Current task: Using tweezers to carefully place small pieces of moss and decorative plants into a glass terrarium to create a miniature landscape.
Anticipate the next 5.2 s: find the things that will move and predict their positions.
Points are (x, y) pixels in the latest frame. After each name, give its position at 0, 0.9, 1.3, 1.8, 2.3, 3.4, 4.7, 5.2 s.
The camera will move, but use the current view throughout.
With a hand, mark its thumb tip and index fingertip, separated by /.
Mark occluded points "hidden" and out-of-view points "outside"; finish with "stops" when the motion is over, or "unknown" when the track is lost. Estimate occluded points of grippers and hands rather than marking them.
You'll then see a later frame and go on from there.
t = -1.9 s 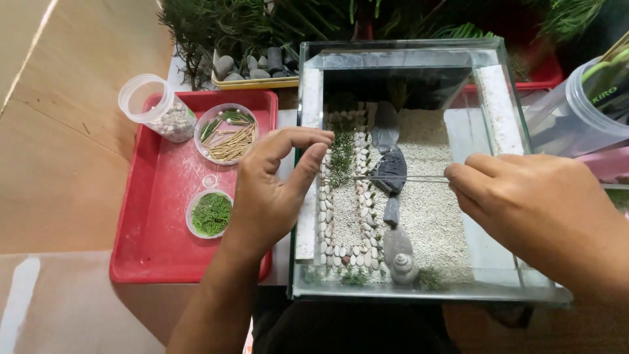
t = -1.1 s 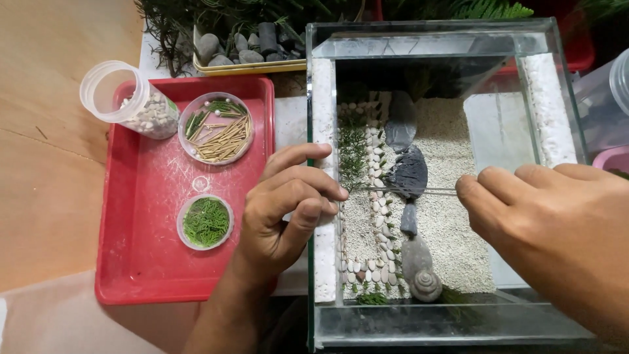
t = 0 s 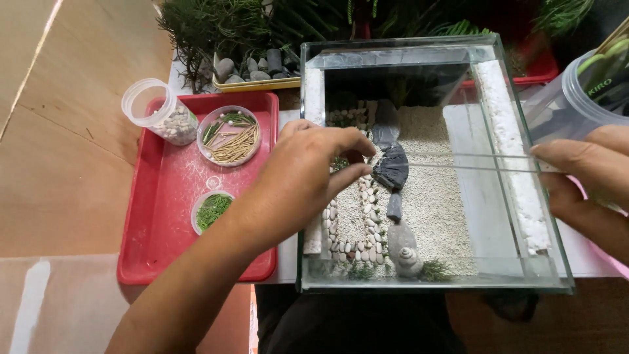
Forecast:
long metal tweezers: (486, 162) (470, 159) (466, 156) (466, 158) (467, 156) (466, 160) (407, 177) (408, 177)
small green plant sprig: (370, 161) (380, 169) (377, 170) (378, 171) (379, 169) (379, 172) (339, 153) (340, 151)
left hand: (373, 174)/(373, 156) (385, 164)/(378, 166) (386, 160)/(377, 166) (388, 163)/(381, 160) (388, 162)/(379, 162) (389, 163)/(378, 169) (299, 173)/(328, 191) (300, 177)/(329, 195)
right hand: (550, 184)/(539, 148) (503, 169)/(491, 155) (499, 167)/(490, 154) (498, 167)/(489, 156) (496, 165)/(490, 155) (497, 167)/(488, 156) (450, 178)/(454, 191) (454, 181)/(438, 173)

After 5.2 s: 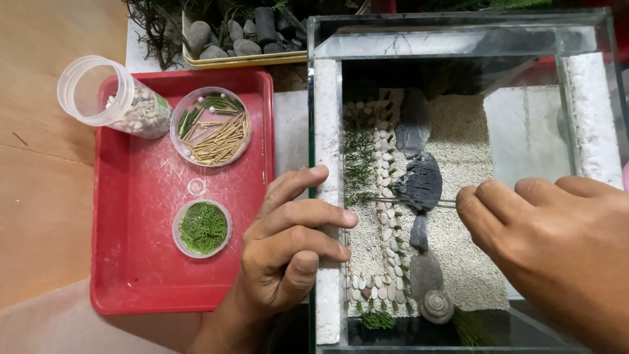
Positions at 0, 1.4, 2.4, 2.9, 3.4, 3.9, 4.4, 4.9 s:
long metal tweezers: (437, 203) (435, 206) (433, 204) (435, 205) (438, 208) (436, 204) (457, 219) (439, 209)
right hand: (498, 216)/(477, 202) (490, 212)/(482, 214) (497, 212)/(483, 225) (504, 210)/(485, 222) (474, 213)/(496, 236) (507, 210)/(491, 229) (491, 222)/(503, 224) (501, 216)/(498, 234)

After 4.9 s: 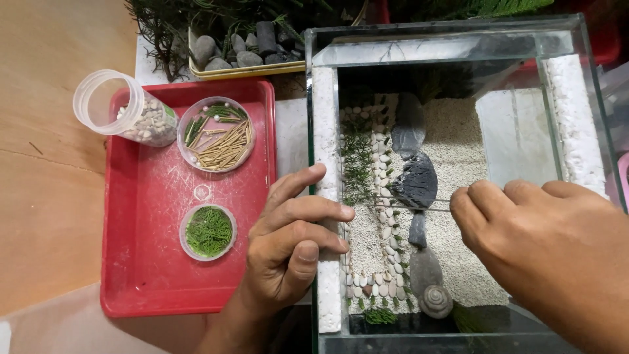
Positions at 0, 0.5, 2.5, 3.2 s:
left hand: (312, 245)/(344, 248) (312, 243)/(344, 247) (313, 323)/(325, 279) (304, 315)/(323, 276)
right hand: (492, 209)/(491, 227) (472, 211)/(488, 231) unknown

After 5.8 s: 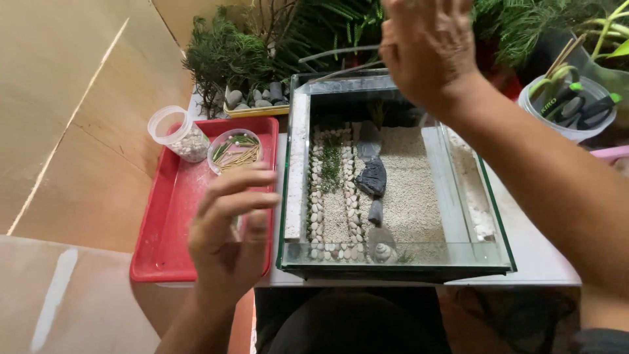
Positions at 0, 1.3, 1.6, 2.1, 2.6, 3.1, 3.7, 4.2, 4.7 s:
long metal tweezers: (375, 56) (332, 87) (330, 90) (344, 73) (346, 80) (350, 82) stops
left hand: (264, 208)/(275, 198) (398, 186)/(408, 126) (400, 192)/(406, 128) (346, 192)/(347, 153) (188, 152)/(186, 155) (206, 228)/(206, 224) (218, 229)/(215, 227) (221, 232)/(219, 219) (213, 229)/(208, 226)
right hand: (386, 25)/outside (343, 52)/(321, 23) (346, 55)/(320, 29) (361, 49)/(336, 15) (356, 59)/(370, 65) (359, 60)/(376, 69) unknown

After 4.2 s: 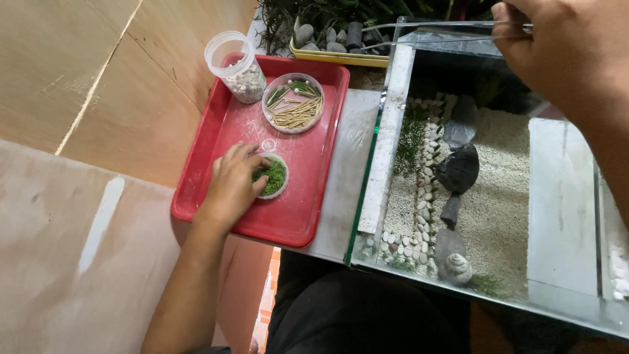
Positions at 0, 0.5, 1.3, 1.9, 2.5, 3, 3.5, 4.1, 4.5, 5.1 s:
long metal tweezers: (474, 30) (474, 30) (475, 31) (469, 35) outside (406, 9) (530, 18) (584, 142) (567, 160) (567, 164)
small branched green plant sprig: hidden (252, 171) (262, 161) (288, 96) (380, 68) (405, 85) (423, 78) (467, 117) (466, 129) (463, 128)
left hand: (266, 181)/(266, 167) (258, 176)/(253, 171) (253, 163)/(258, 164) (268, 104)/(271, 98) (349, 76)/(355, 72) (377, 82)/(394, 69) (422, 71)/(421, 74) (470, 113)/(464, 112) (468, 124)/(462, 123) (467, 121)/(462, 120)
right hand: (504, 5)/(525, 20) (504, 5)/(523, 19) (508, 9)/(522, 13) (510, 50)/(498, 46) (397, 64)/(397, 69) (414, 71)/(418, 78) (560, 66)/(544, 70) (620, 165)/(602, 135) (593, 177)/(591, 158) (604, 182)/(603, 165)

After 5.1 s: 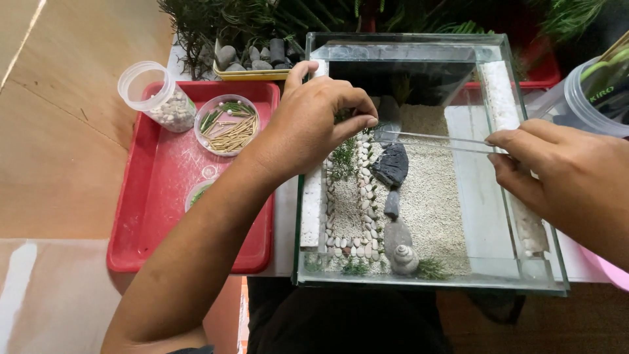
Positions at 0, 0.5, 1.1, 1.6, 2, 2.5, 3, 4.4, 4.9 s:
long metal tweezers: (468, 146) (466, 140) (463, 137) (462, 136) (462, 136) (462, 137) (462, 137) (468, 117) (465, 115)
small branched green plant sprig: (375, 128) (375, 132) (372, 133) (371, 133) (370, 133) (372, 133) (372, 133) (374, 90) (371, 84)
left hand: (377, 121)/(373, 120) (376, 124)/(373, 123) (377, 126)/(373, 125) (377, 126)/(373, 127) (377, 127)/(373, 126) (377, 127)/(373, 127) (377, 127)/(372, 126) (369, 110)/(359, 100) (361, 98)/(355, 96)
right hand: (497, 156)/(493, 141) (487, 153)/(490, 136) (486, 147)/(488, 140) (485, 145)/(488, 142) (485, 145)/(489, 142) (485, 145)/(490, 144) (485, 146)/(489, 143) (494, 130)/(495, 140) (489, 131)/(490, 144)

